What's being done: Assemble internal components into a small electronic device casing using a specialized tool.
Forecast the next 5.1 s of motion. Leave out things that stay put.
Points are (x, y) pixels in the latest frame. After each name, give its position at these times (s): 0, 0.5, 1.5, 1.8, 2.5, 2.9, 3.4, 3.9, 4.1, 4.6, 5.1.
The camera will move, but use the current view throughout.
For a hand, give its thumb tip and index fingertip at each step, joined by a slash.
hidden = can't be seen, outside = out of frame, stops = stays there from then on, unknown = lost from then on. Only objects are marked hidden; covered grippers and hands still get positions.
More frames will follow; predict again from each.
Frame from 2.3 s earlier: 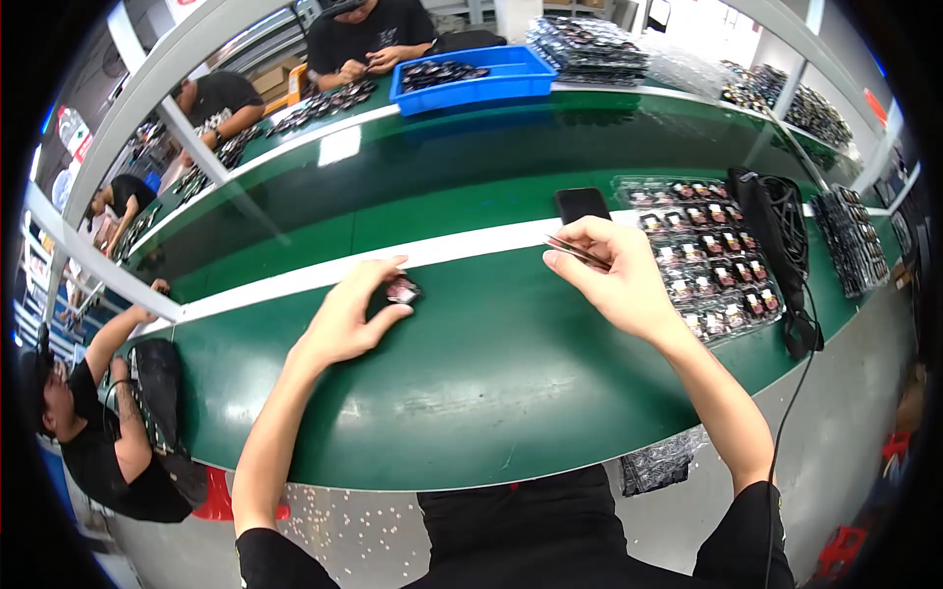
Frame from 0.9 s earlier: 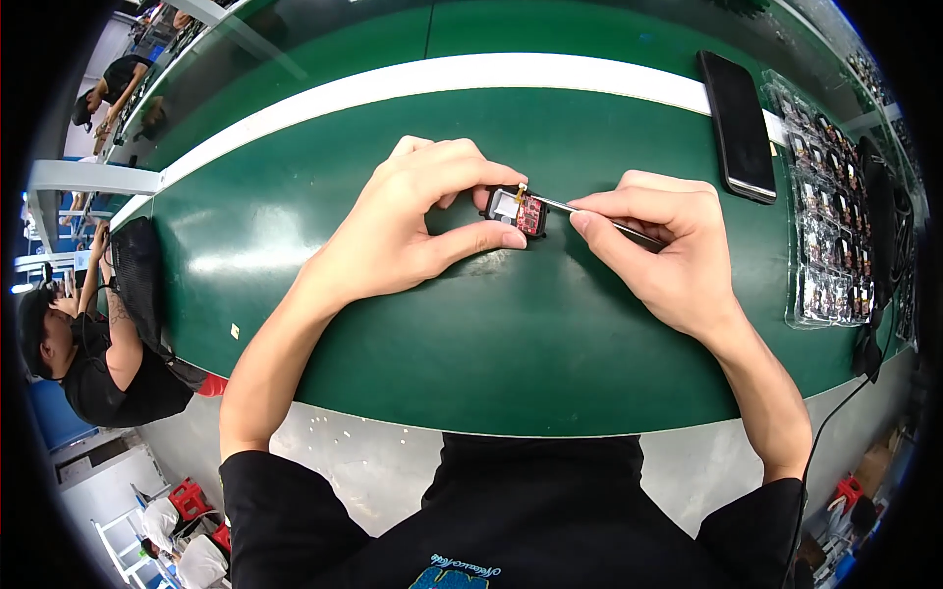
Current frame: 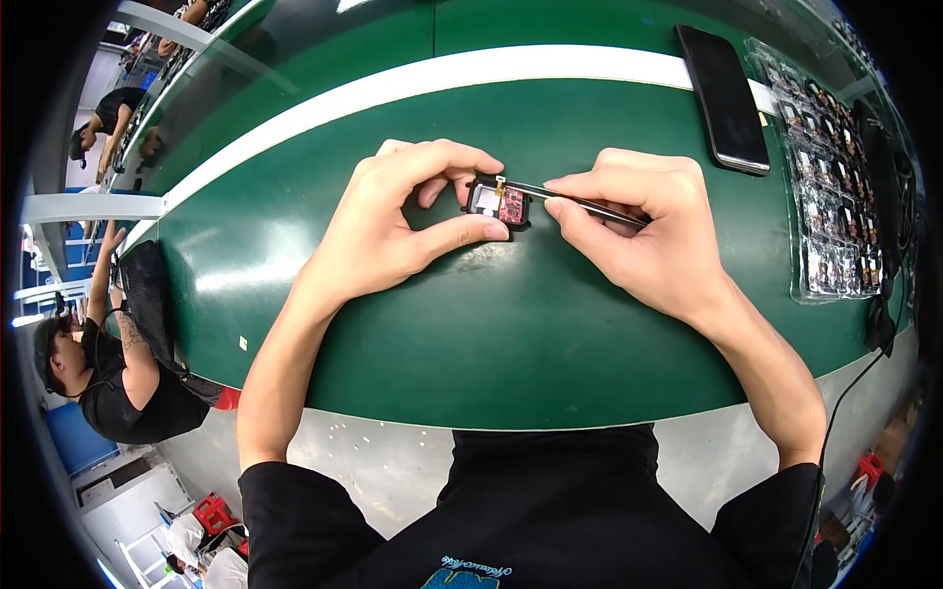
metal tweezers: (578, 203) (573, 205) (573, 210) (571, 211) (571, 218) (576, 195) (543, 214) (526, 224) (576, 198) (844, 282) (856, 294)
black watch casing with red circuit board: (498, 203) (502, 204) (497, 217) (492, 219) (493, 219) (494, 215) (508, 227) (508, 236) (553, 206) (832, 260) (848, 271)
left hand: (492, 238)/(495, 174) (490, 240)/(496, 179) (483, 251)/(498, 199) (479, 252)/(493, 197) (479, 254)/(494, 196) (488, 254)/(497, 190) (476, 262)/(510, 178) (463, 272)/(494, 188) (466, 263)/(492, 187) (470, 261)/(491, 203) (469, 254)/(492, 199)
right hand: (566, 206)/(559, 196) (561, 204)/(551, 188) (560, 213)/(550, 205) (562, 215)/(551, 208) (563, 218)/(549, 213) (566, 202)/(557, 189) (530, 251)/(530, 200) (517, 261)/(535, 213) (551, 236)/(577, 183) (815, 269)/(837, 262) (846, 272)/(860, 274)

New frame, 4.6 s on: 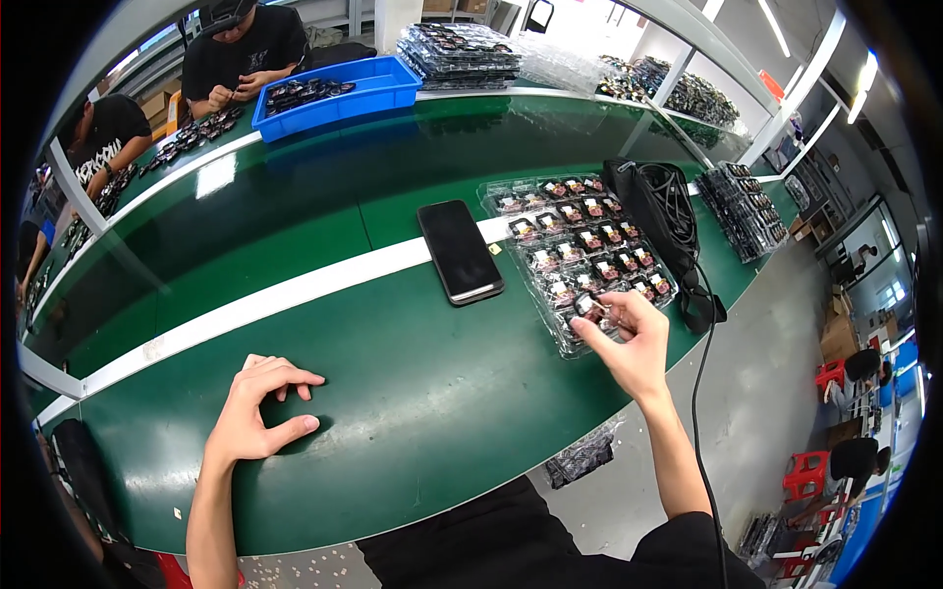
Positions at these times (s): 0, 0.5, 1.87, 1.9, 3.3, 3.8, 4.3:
metal tweezers: (611, 314) (642, 310) (393, 334) (390, 333) (393, 332) (394, 332) (400, 336)
black watch casing with red circuit board: (591, 308) (623, 300) hidden hidden hidden hidden hidden
black watch casing with red circuit board: hidden hidden (52, 397) (52, 397) (52, 397) (52, 397) (87, 401)
left hand: (316, 429)/(317, 388) (314, 424)/(317, 385) (326, 384)/(324, 374) (325, 384)/(323, 374) (301, 360)/(298, 357) (151, 312)/(139, 310) (95, 347)/(83, 352)
right hand: (577, 324)/(598, 305) (620, 303)/(639, 293) (379, 343)/(394, 340) stops

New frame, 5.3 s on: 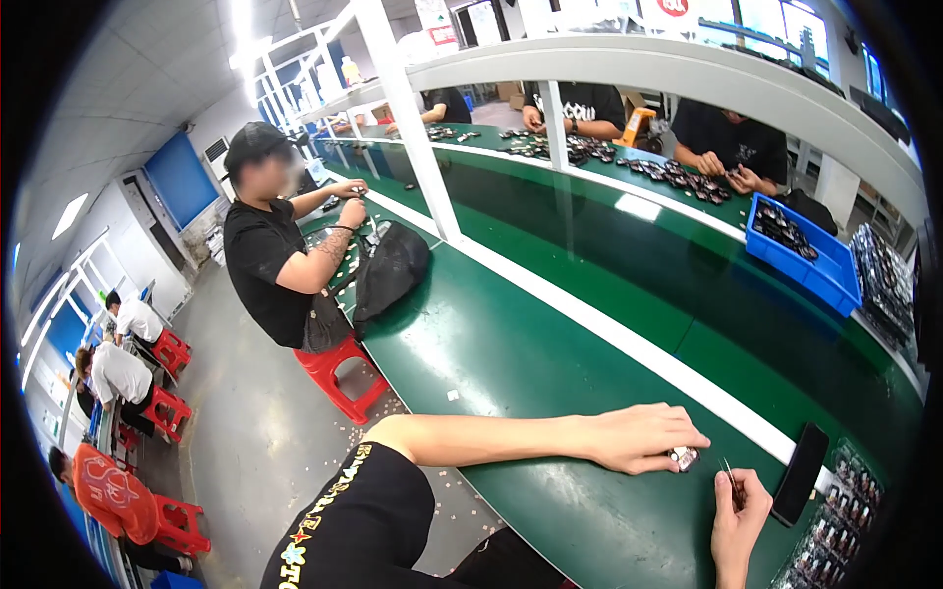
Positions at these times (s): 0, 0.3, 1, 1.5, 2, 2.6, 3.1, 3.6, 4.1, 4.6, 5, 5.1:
metal tweezers: (734, 484) (728, 478) (701, 493) (697, 496) stops
black watch casing with red circuit board: (682, 458) (680, 452) (673, 467) (672, 473) stops
left hand: (672, 472)/(702, 443) (667, 474)/(698, 444) (647, 490)/(678, 461) stops
right hand: (724, 475)/(725, 489) (739, 479)/(729, 495) (694, 487)/(696, 487) (691, 492)/(694, 494) (692, 494)/(695, 492) (690, 491)/(692, 491) (689, 491)/(691, 490) (687, 494)/(690, 494) (685, 495)/(688, 495) (689, 496)/(690, 496) (690, 497)/(696, 482) (689, 497)/(696, 481)

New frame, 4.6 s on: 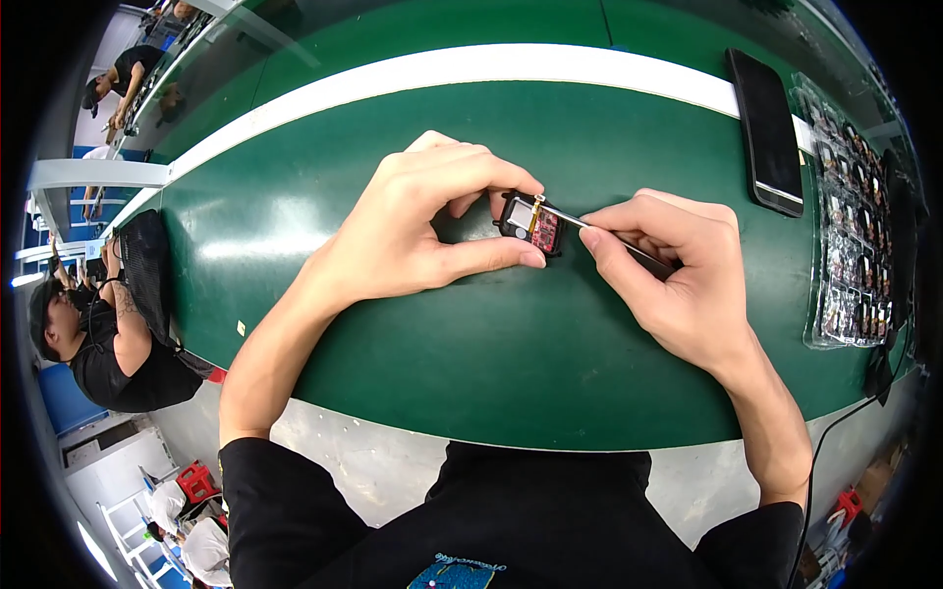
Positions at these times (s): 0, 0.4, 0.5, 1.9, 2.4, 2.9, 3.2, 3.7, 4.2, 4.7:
metal tweezers: (607, 237) (615, 238) (614, 238) (606, 245) (602, 252) (614, 248) (628, 210) (553, 226) (676, 178) (863, 147)
black watch casing with red circuit board: (530, 224) (532, 223) (532, 224) (522, 237) (523, 238) (523, 236) (529, 233) (536, 239) (674, 176) (861, 154)
left hand: (516, 266)/(534, 192) (516, 265)/(531, 193) (518, 265)/(531, 194) (506, 274)/(528, 219) (505, 272)/(525, 220) (507, 275)/(526, 215) (512, 274)/(538, 205) (484, 271)/(530, 172) (475, 269)/(501, 200) (503, 260)/(524, 214)
right hand: (600, 237)/(602, 235) (604, 235)/(596, 211) (603, 236)/(594, 209) (595, 245)/(591, 237) (594, 251)/(590, 243) (604, 249)/(601, 241) (618, 214)/(615, 195) (537, 275)/(551, 215) (631, 204)/(674, 158) (840, 142)/(854, 148)

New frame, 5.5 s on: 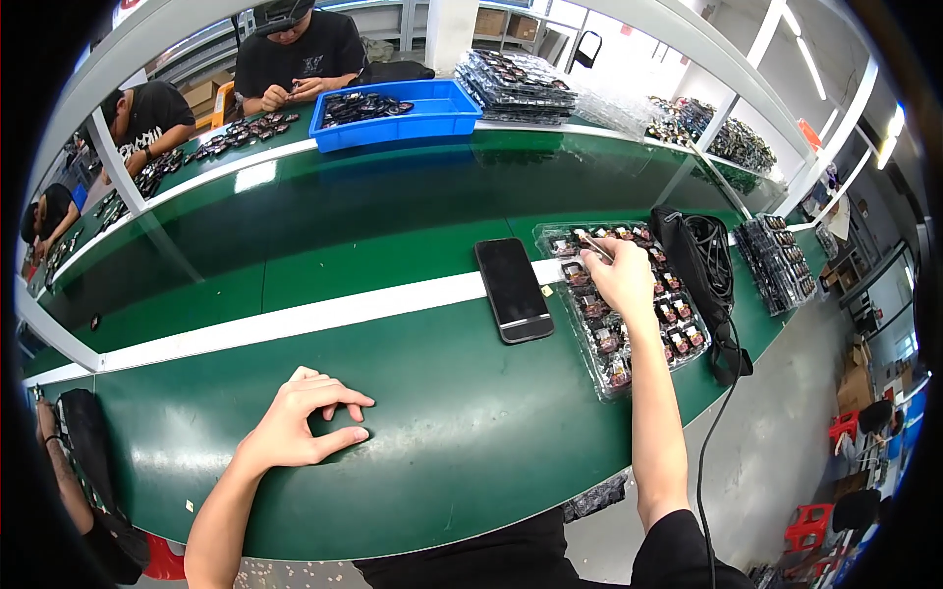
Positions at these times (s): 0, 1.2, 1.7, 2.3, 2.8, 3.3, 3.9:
metal tweezers: (597, 247) (526, 282) (524, 282) (527, 280) (577, 258) (573, 276) (580, 264)
right hand: (585, 251)/(596, 247) (492, 299)/(541, 278) (491, 294)/(542, 280) (493, 291)/(547, 284) (550, 269)/(578, 260) (563, 282)/(580, 270) (563, 269)/(583, 269)

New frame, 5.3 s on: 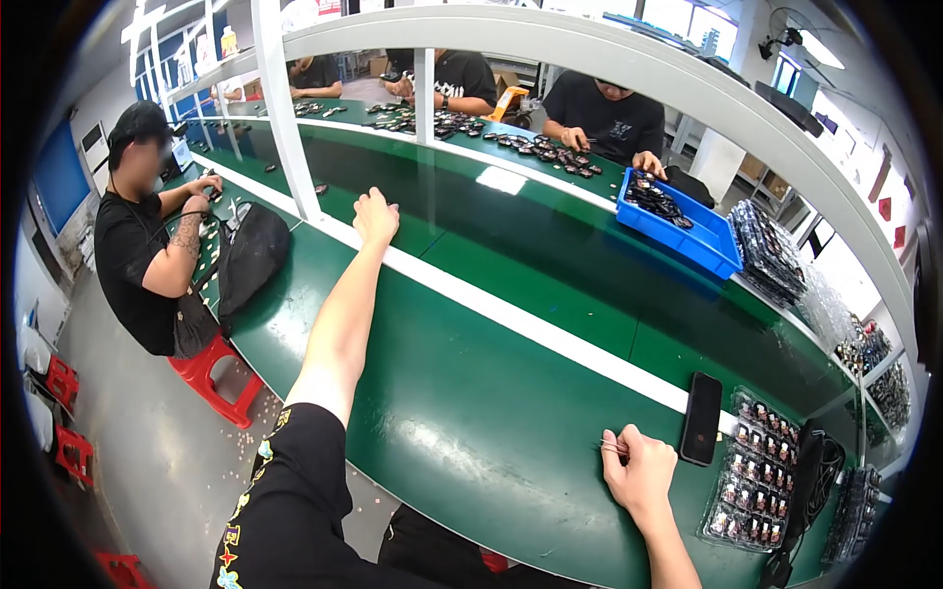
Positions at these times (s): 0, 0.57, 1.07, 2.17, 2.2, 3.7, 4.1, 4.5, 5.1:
metal tweezers: (613, 446) (626, 412) (613, 448) (602, 459) (602, 459) (597, 461) stops
black watch casing with red circuit board: hidden (604, 440) (598, 429) (583, 433) (583, 434) (573, 440) stops
left hand: (394, 207)/(378, 198) (544, 457)/(594, 416) (544, 460)/(570, 425) (542, 457)/(573, 425) (542, 457)/(572, 424) (534, 458)/(563, 433) stops
right hand: (607, 436)/(626, 456) (632, 421)/(629, 423) (601, 447)/(605, 442) (594, 459)/(596, 450) (594, 459)/(597, 449) (591, 460)/(590, 452) stops

